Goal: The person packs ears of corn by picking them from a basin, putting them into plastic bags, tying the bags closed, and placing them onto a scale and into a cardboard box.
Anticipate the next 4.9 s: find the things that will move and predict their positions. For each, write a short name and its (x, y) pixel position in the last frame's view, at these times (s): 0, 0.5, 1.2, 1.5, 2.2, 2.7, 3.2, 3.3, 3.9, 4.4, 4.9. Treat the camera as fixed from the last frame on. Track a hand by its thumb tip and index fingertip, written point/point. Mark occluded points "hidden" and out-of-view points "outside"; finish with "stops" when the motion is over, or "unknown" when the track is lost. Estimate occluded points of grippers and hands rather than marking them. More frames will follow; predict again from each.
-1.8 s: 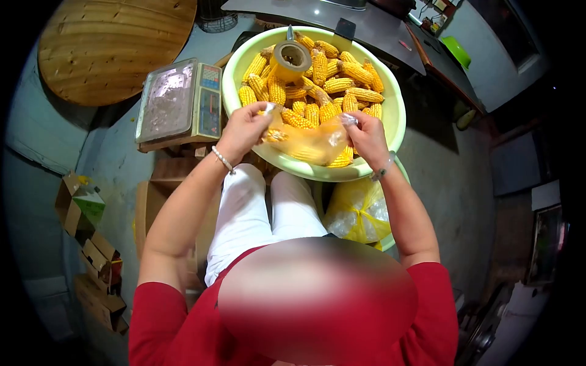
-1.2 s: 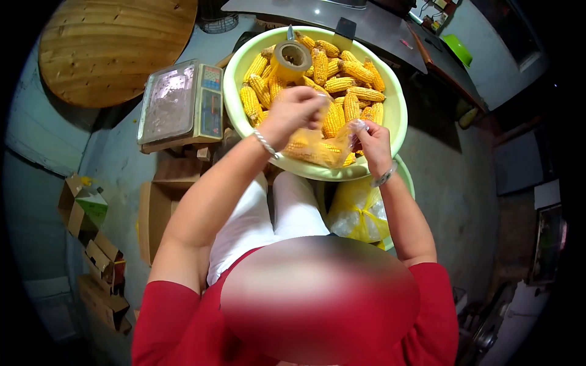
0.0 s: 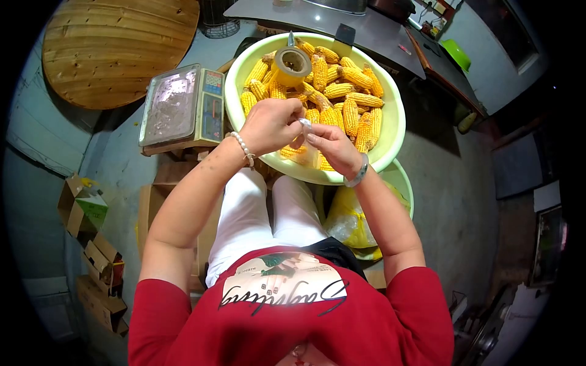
ear of corn in a clear plastic bag: (302, 152) (290, 151) (288, 151) (289, 150) (287, 147) (297, 151) (295, 152) (295, 149) (227, 130) (154, 202) (170, 243)
left hand: (300, 124)/(297, 118) (310, 128)/(314, 120) (294, 134)/(301, 123) (287, 129)/(295, 126) (279, 125)/(282, 121) (286, 139)/(292, 119) (292, 142)/(296, 137) (294, 138)/(296, 136) (234, 106)/(236, 101) (146, 181)/(147, 180) (157, 229)/(156, 227)
right hand: (307, 133)/(296, 134) (296, 136)/(293, 133) (300, 122)/(292, 128) (299, 131)/(299, 128) (304, 138)/(302, 134) (291, 136)/(294, 134) (301, 135)/(296, 127) (310, 133)/(306, 123) (331, 145)/(328, 143) (328, 147)/(325, 145) (327, 149)/(324, 147)

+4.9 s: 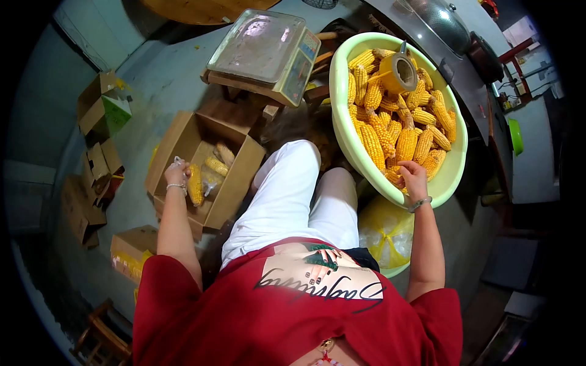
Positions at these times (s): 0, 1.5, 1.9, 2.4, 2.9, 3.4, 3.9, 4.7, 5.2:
ear of corn in a clear plastic bag: (194, 184) (205, 190) (203, 198) (201, 203) (191, 199) stops
left hand: (184, 162)/(183, 160) (196, 178)/(198, 181) (198, 192)/(198, 193) (205, 211)/(202, 211) (214, 197)/(208, 198) (208, 205)/(209, 204) (227, 182)/(226, 178) outside (462, 353)/(465, 364)
right hand: (401, 168)/(398, 164) (395, 171)/(393, 169) (395, 172)/(392, 169) (396, 172)/(393, 170) (395, 171)/(392, 169) (393, 172)/(391, 171) (393, 171)/(391, 170) (416, 170)/(414, 165) (453, 213)/(451, 212)

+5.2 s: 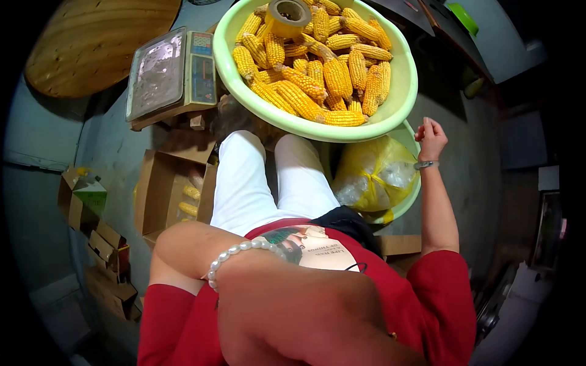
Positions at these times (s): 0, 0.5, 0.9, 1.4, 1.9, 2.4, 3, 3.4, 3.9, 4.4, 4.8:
clear plastic bag: hidden hidden hidden hidden (390, 173) (418, 135) (338, 131) (306, 108) (304, 111) (312, 108) (325, 103)
left hand: outside outside/(348, 364) (379, 365)/(406, 348) (359, 324)/(400, 312) (354, 301)/(395, 291) (357, 248)/(377, 223) (332, 130)/(330, 106) (256, 97)/(261, 86) (290, 106)/(268, 74) (258, 104)/(263, 97) (288, 105)/(287, 102)
right hand: (424, 120)/(422, 120) (393, 179)/(387, 173) (400, 170)/(400, 164) (379, 184)/(385, 182) (387, 176)/(394, 178) (428, 128)/(425, 130) (339, 117)/(335, 114) (352, 108)/(354, 105) (344, 113)/(348, 114) (356, 111)/(357, 101) (309, 119)/(309, 117)

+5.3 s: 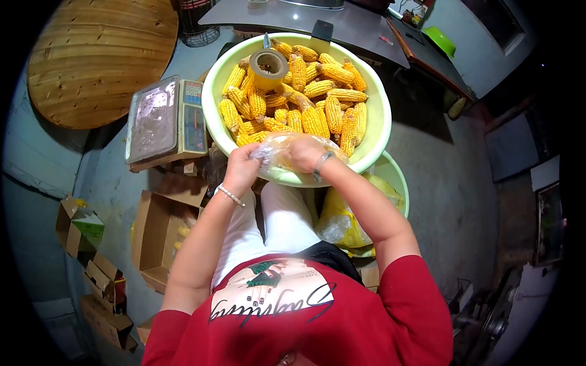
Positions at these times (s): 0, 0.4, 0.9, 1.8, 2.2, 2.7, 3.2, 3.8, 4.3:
clear plastic bag: (288, 154) (281, 150) (273, 142) (265, 126) (289, 136) (285, 142) (282, 135) (272, 133) (271, 130)
short yellow ear of corn: (321, 166) (321, 166) (321, 166) (312, 164) (333, 152) (295, 119) (271, 132) (265, 126) (268, 124)
left hand: (262, 154)/(267, 149) (255, 140)/(255, 140) (243, 126)/(244, 129) (233, 116)/(237, 121) (258, 121)/(259, 126) (261, 123)/(265, 126) (256, 123)/(257, 128) (243, 121)/(245, 122) (242, 122)/(244, 125)
right hand: (281, 152)/(288, 155) (286, 155)/(286, 150) (306, 151)/(299, 146) (322, 172)/(308, 159) (336, 154)/(330, 138) (305, 137)/(287, 109) (273, 143)/(271, 128) (274, 134)/(269, 126) (345, 128)/(349, 115)

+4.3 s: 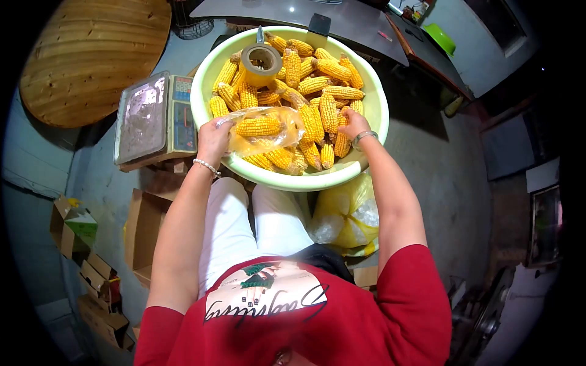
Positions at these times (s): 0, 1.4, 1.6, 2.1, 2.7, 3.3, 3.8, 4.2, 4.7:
clear plastic bag: (262, 131) (263, 130) (262, 127) (261, 128) (261, 128) (263, 127) (257, 124) (260, 121) (249, 145)
short yellow ear of corn: (258, 126) (259, 125) (257, 123) (257, 124) (255, 125) (254, 126) (253, 126) (251, 132) (241, 142)
left hand: (232, 123)/(234, 126) (234, 123)/(235, 128) (234, 123)/(235, 129) (233, 123)/(235, 129) (228, 122)/(235, 126) (228, 122)/(234, 126) (224, 121)/(231, 124) (227, 103)/(224, 102) (265, 164)/(267, 154)
right hand: (341, 128)/(345, 114) (348, 116)/(344, 103) (349, 126)/(347, 113) (354, 150)/(352, 139) (323, 123)/(327, 119) (300, 119)/(309, 108) (289, 102)/(289, 103) (292, 92)/(291, 94) (274, 161)/(267, 154)

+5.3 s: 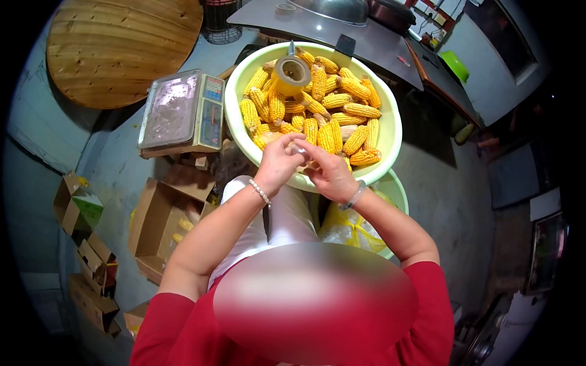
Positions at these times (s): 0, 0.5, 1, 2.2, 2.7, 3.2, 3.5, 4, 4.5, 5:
clear plastic bag: (275, 146) (277, 132) (171, 114) (163, 120) (161, 125) (163, 119) (164, 116) stops
short yellow ear of corn: (267, 141) (280, 146) (177, 123) (163, 119) (160, 125) (163, 122) (164, 118) stops
left hand: (305, 155)/(305, 137) (280, 101)/(279, 83) (163, 62)/(167, 54) (199, 134)/(193, 122) (194, 132)/(188, 125) (171, 126)/(166, 119) (175, 123)/(171, 115) (182, 130)/(175, 122) (208, 150)/(201, 146) (308, 155)/(305, 155)
right hand: (310, 168)/(301, 140) (323, 157)/(320, 149) (319, 163)/(315, 159) stops

